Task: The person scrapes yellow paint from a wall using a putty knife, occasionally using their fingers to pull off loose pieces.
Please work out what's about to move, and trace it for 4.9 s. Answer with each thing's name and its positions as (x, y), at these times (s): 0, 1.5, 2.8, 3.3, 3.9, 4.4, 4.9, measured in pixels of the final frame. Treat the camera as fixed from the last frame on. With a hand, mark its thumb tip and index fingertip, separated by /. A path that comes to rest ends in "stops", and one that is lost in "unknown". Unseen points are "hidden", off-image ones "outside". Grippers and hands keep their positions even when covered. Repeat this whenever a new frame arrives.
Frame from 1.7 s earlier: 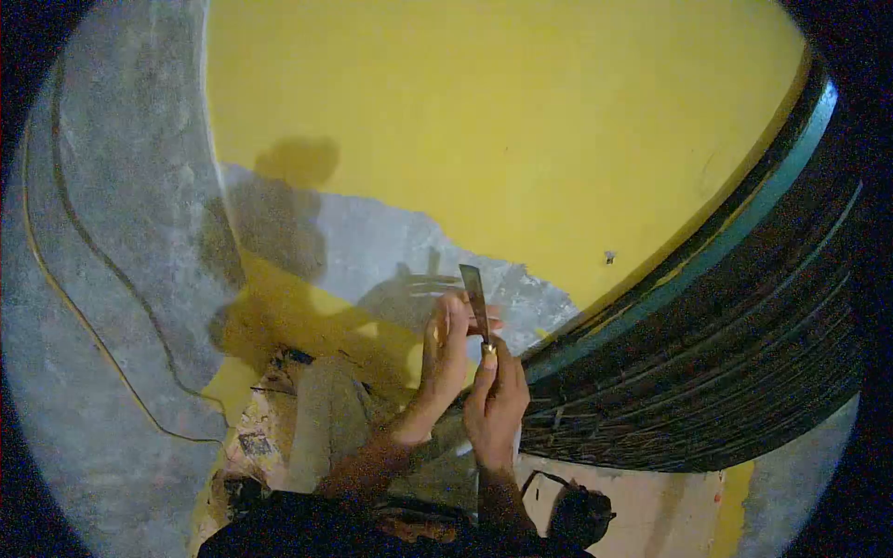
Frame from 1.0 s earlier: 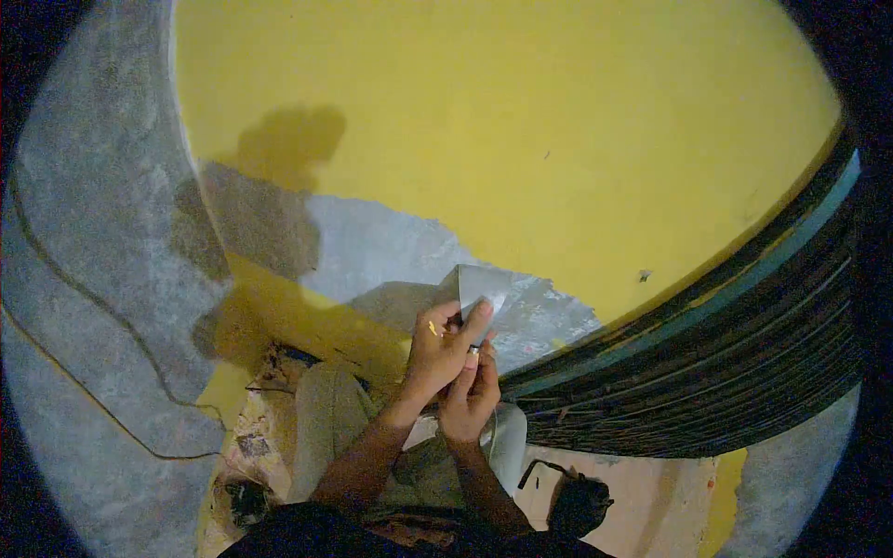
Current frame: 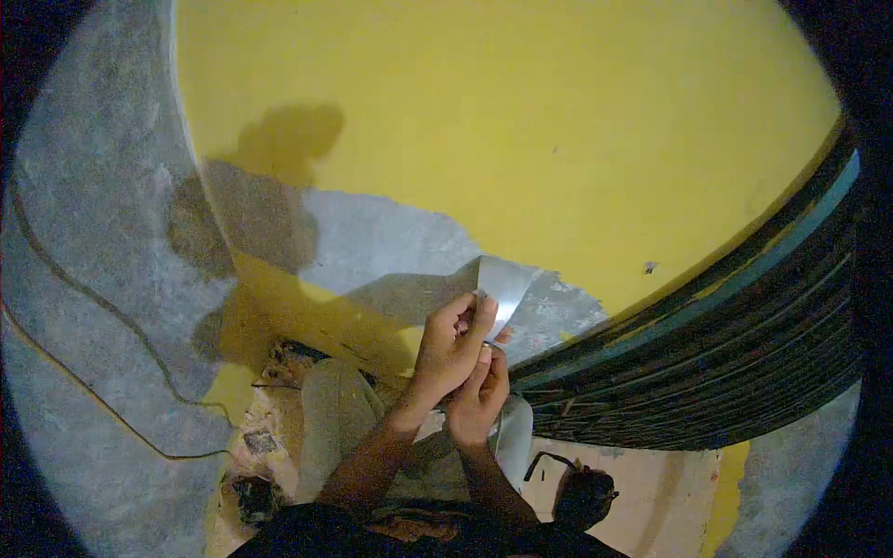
metal putty knife with wooden handle: (495, 318) (480, 310) (431, 303) (376, 292) (373, 257) (363, 266) (360, 252)
left hand: (488, 299)/(486, 314) (475, 291)/(472, 317) (397, 288)/(428, 297) (371, 281)/(387, 295) (357, 234)/(375, 257) (346, 240)/(363, 260) (350, 221)/(365, 251)
right hand: (485, 351)/(469, 346) (476, 341)/(462, 344) (444, 339)/(437, 329) (387, 330)/(387, 329) (373, 280)/(383, 276) (359, 296)/(363, 288) (354, 284)/(352, 286)

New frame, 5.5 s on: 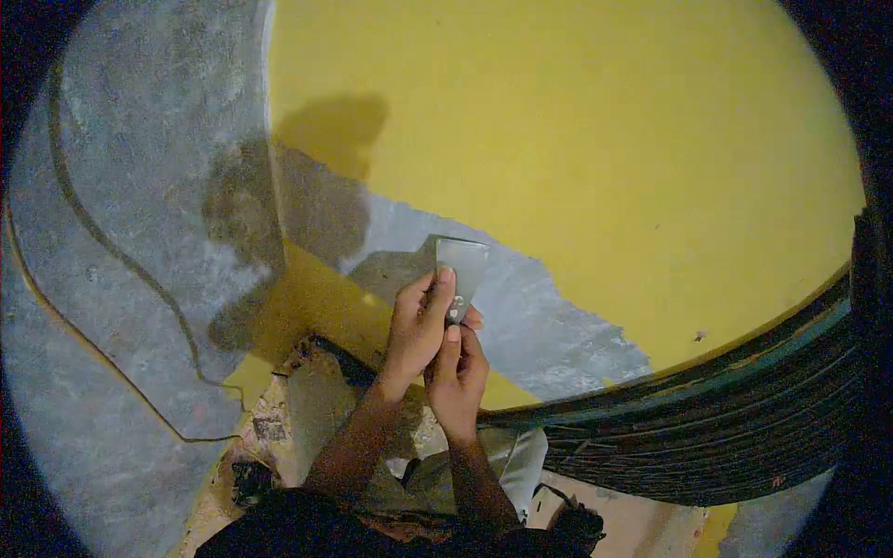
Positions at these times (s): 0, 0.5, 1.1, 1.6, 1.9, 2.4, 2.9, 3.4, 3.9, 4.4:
metal putty knife with wooden handle: (458, 303) (438, 283) (453, 289) (462, 300) (469, 303) (478, 300) (484, 305) (492, 306) (489, 292) (489, 311)
left hand: (450, 270)/(461, 294) (445, 251)/(441, 285) (444, 257)/(451, 283) (460, 276)/(458, 305) (474, 274)/(472, 304) (487, 273)/(478, 303) (481, 276)/(491, 305) (500, 278)/(492, 312) (476, 264)/(494, 301) (487, 283)/(494, 309)
right hand: (449, 332)/(440, 328) (425, 311)/(421, 301) (443, 315)/(435, 305) (451, 334)/(437, 327) (457, 337)/(446, 328) (463, 331)/(450, 321) (479, 336)/(467, 334) (476, 335)/(461, 329) (497, 323)/(491, 320) (490, 341)/(477, 345)

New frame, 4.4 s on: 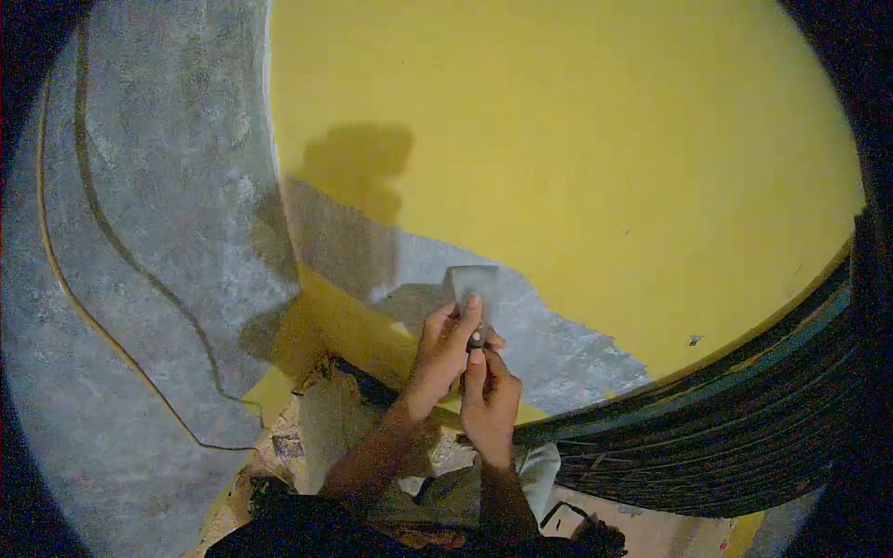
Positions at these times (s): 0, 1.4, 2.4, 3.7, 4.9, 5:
metal putty knife with wooden handle: (477, 325) (462, 308) (422, 296) (408, 292) stops
left hand: (474, 298)/(484, 323) (454, 276)/(462, 303) (415, 269)/(432, 299) (397, 267)/(410, 288) (380, 270)/(397, 276) (387, 266)/(401, 276)
right hand: (477, 353)/(469, 358) (464, 335)/(463, 349) (420, 323)/(430, 320) (404, 322)/(416, 307) (398, 323)/(416, 315) (397, 321)/(412, 317)

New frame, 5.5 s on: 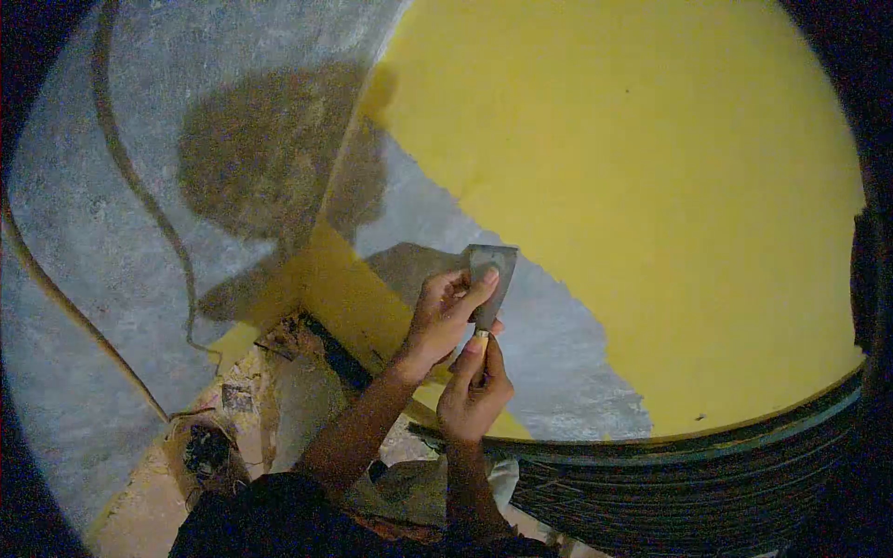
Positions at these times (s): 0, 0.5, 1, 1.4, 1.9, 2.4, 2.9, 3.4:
metal putty knife with wooden handle: (486, 308) (472, 276) (467, 295) (467, 234) (458, 285) (480, 243) (456, 280) (465, 252)
left hand: (492, 274)/(493, 294) (474, 241)/(474, 269) (474, 266)/(476, 287) (468, 202)/(473, 233) (464, 258)/(455, 281) (491, 211)/(473, 248) (473, 244)/(461, 279) (465, 215)/(465, 250)
right hand: (478, 340)/(474, 338) (473, 309)/(473, 306) (459, 325)/(454, 320) (468, 271)/(463, 274) (432, 316)/(440, 305) (461, 275)/(455, 269) (430, 310)/(430, 304) (446, 283)/(468, 266)

